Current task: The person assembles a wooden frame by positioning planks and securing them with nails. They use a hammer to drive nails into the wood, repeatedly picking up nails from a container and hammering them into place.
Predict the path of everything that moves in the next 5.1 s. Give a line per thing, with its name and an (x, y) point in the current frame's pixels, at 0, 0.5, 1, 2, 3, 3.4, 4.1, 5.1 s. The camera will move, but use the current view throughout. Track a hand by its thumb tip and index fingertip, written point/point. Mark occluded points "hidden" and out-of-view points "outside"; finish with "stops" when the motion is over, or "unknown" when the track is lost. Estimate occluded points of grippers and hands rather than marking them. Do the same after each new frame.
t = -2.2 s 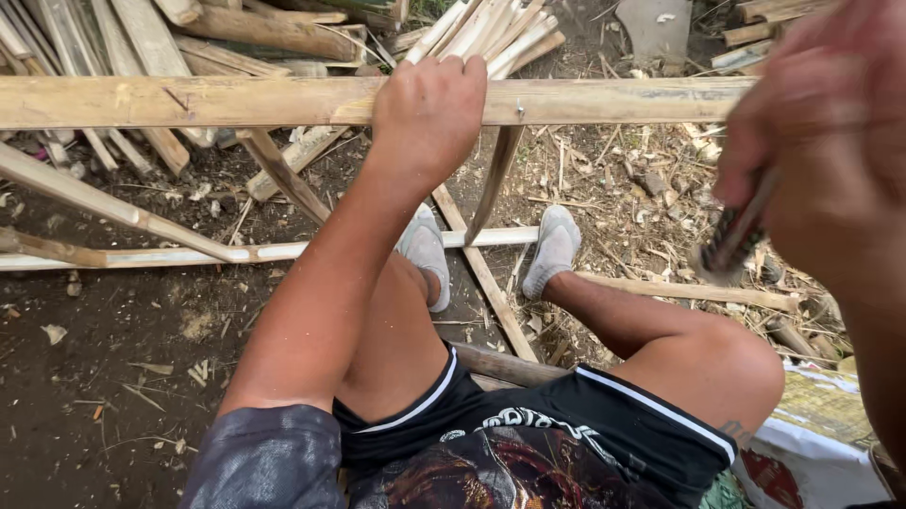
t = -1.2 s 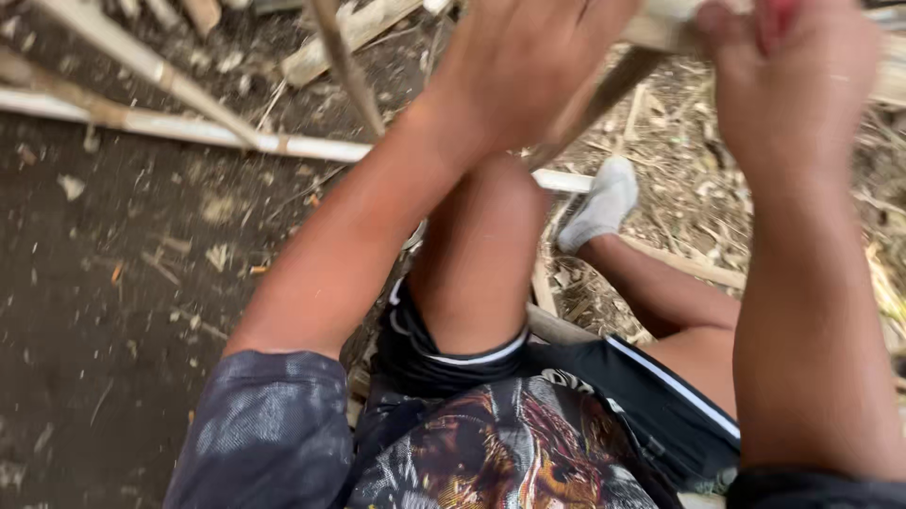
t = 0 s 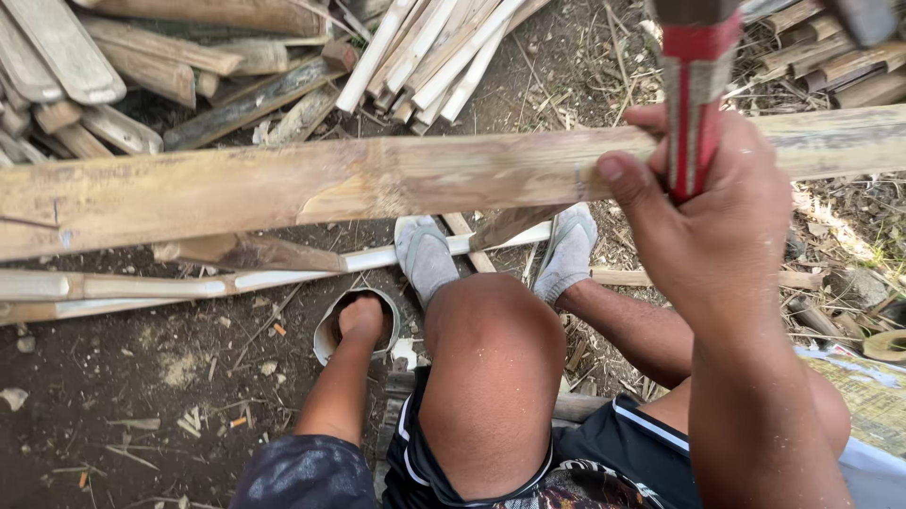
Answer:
claw hammer with red and black handle: (694, 113) (685, 158) (685, 170) (651, 168) (899, 350) outside (757, 299) (788, 304)
bamboo frame of rails and crosspieces: (396, 175) (370, 216) (382, 220) (380, 232) (370, 256) (365, 252) (364, 238) (340, 213)
thin metal nail: hidden hidden hidden hidden (576, 234) (576, 229) (578, 211) (573, 208)
left hand: (374, 305)/(375, 308) (381, 310)/(357, 289) (366, 302)/(362, 294) (367, 308)/(380, 307) (583, 213)/(587, 201) (589, 209)/(588, 195) (578, 201)/(578, 187) (473, 215)/(474, 189)
right hand: (608, 158)/(647, 157) (615, 192)/(642, 174) (609, 194)/(641, 180) (604, 203)/(638, 186) (852, 422)/(817, 390) (852, 457)/(855, 407) (738, 348)/(759, 345) (778, 359)/(790, 349)

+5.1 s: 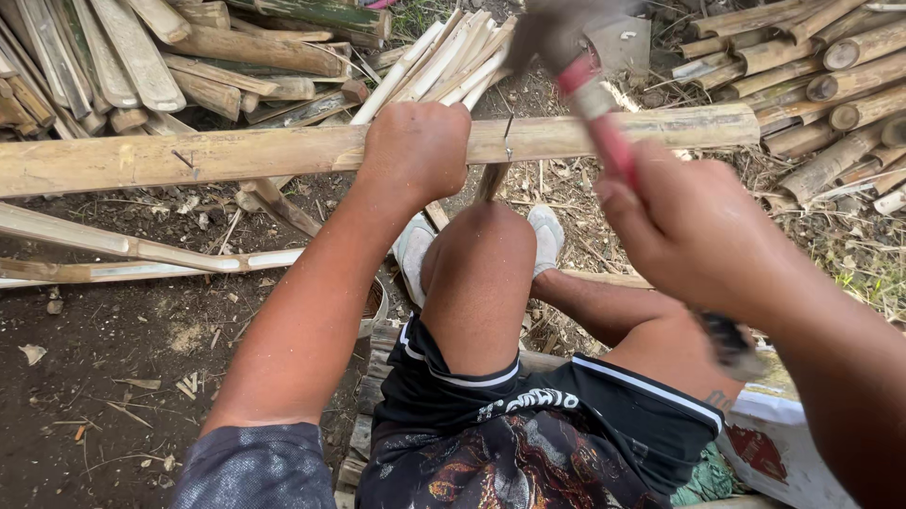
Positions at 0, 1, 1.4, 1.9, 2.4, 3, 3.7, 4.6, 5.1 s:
claw hammer with red and black handle: (612, 144) (697, 118) (645, 150) (765, 130) (776, 202) (590, 171) (524, 112) hidden hidden
bamboo frame of rails and crosspieces: (351, 147) (349, 149) (349, 147) (351, 150) (351, 146) (349, 150) (313, 150) (437, 140) (483, 137)
left hand: (445, 156)/(447, 140) (443, 154)/(446, 138) (443, 154)/(446, 137) (442, 154)/(447, 141) (442, 154)/(447, 139) (444, 155)/(446, 140) (442, 178)/(435, 118) unknown
right hand: (609, 176)/(624, 183) (678, 163)/(663, 187) (641, 185)/(634, 212) (713, 168)/(682, 165) (762, 182)/(727, 186) (586, 200)/(609, 209) (501, 188)/(532, 141) unknown

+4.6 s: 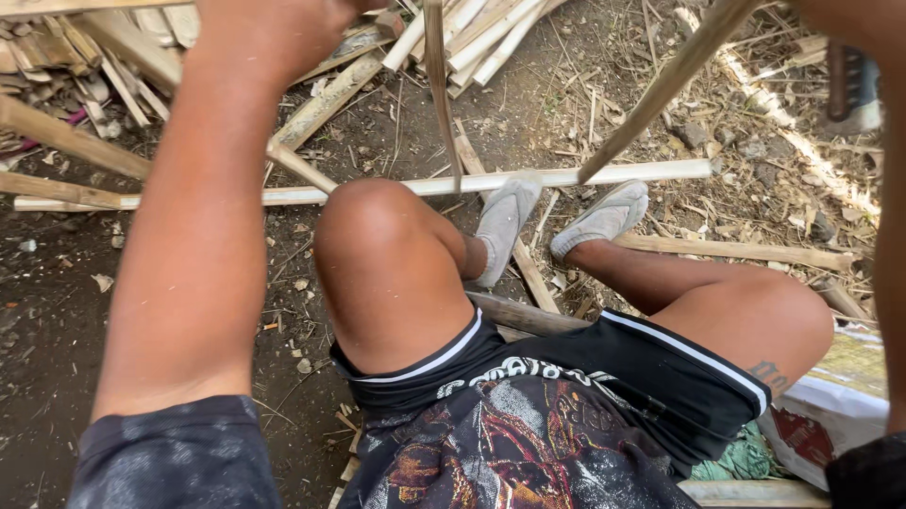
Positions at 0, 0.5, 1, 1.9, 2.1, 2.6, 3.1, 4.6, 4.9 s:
claw hammer with red and black handle: hidden hidden (744, 160) (566, 126) (564, 135) (557, 138) (556, 158) (584, 149) (584, 155)
bamboo frame of rails and crosspieces: (464, 71) (520, 68) (517, 55) (511, 31) (512, 36) (507, 41) (505, 63) (516, 29) (516, 30)

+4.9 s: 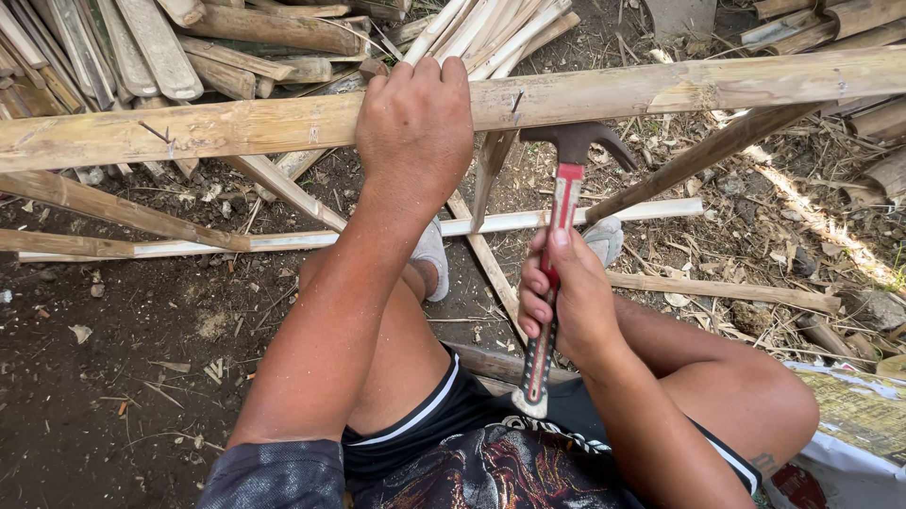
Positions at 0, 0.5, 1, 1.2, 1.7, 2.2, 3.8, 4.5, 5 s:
claw hammer with red and black handle: (561, 223) (657, 143) (625, 144) (873, 258) (748, 205) (625, 154) (592, 127) (626, 310) (594, 170)
bamboo frame of rails and crosspieces: (488, 105) (492, 103) (491, 103) (488, 102) (487, 99) (487, 98) (508, 88) (453, 194) (453, 194)
left hand: (447, 94)/(447, 90) (447, 93)/(447, 92) (448, 90)/(448, 91) (447, 90)/(445, 89) (447, 89)/(447, 90) (447, 90)/(448, 91) (491, 145)/(460, 94) (372, 300)/(376, 300) (370, 304)/(371, 295)
right hand: (565, 237)/(540, 250) (650, 184)/(662, 179) (658, 173)/(657, 176) (783, 174)/(732, 165) (690, 160)/(694, 186) (633, 174)/(642, 196) (577, 153)/(606, 152) (621, 218)/(627, 225) (567, 207)/(592, 199)

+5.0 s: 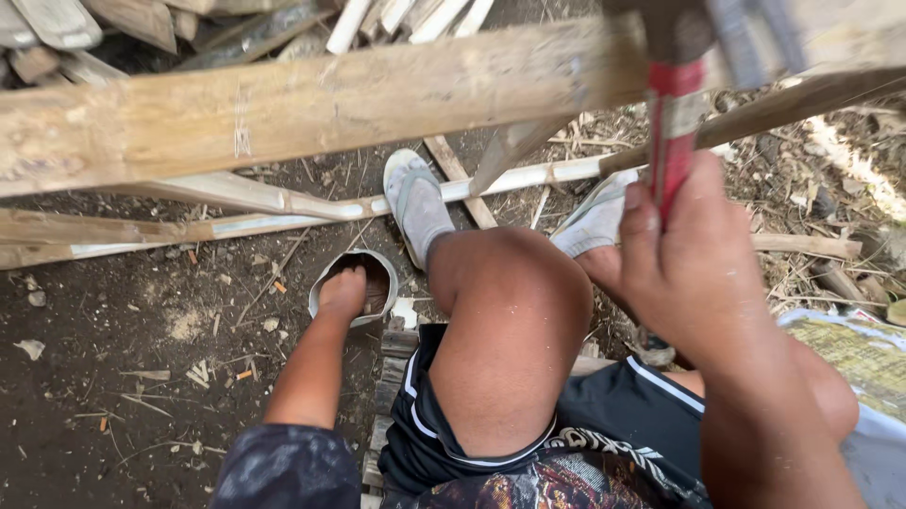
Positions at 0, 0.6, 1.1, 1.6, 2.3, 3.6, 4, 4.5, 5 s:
claw hammer with red and black handle: (672, 148) (697, 235) (690, 226) (646, 248) (768, 295) (722, 277) outside outside (771, 343)
bamboo frame of rails and crosspieces: (467, 82) (467, 82) (467, 82) (467, 82) (467, 82) (505, 81) (484, 70) stops
thin metal nail: hidden hidden hidden hidden (581, 187) (564, 156) stops
left hand: (361, 281)/(361, 270) (376, 275)/(371, 270) (370, 271)/(364, 267) (525, 333)/(525, 322) (591, 184)/(588, 164) (592, 259)/(566, 158) (443, 176)/(446, 149) (438, 177)/(440, 154) (441, 162)/(444, 150)
right hand: (631, 200)/(666, 187) (650, 265)/(681, 264) (642, 258)/(670, 253) (617, 279)/(646, 271) (752, 357)/(751, 311) (713, 338)/(733, 336) outside outside (745, 399)/(728, 358)

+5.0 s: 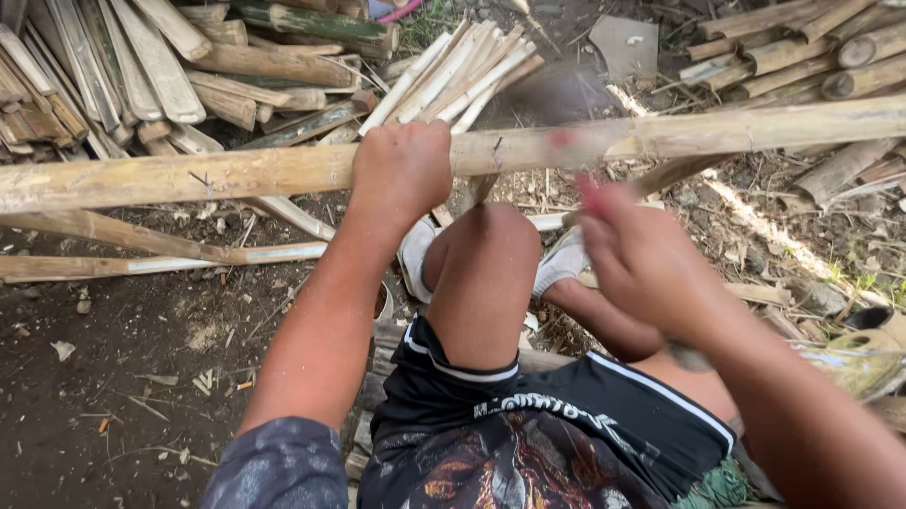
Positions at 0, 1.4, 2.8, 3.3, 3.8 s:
claw hammer with red and black handle: (587, 191) (572, 193) (650, 312) (610, 303) (583, 266)
bamboo frame of rails and crosspieces: (470, 153) (472, 153) hidden hidden (475, 75)
right hand: (575, 215)/(580, 220) (567, 225)/(586, 228) (645, 330)/(633, 344) (608, 315)/(605, 336) (570, 280)/(567, 290)

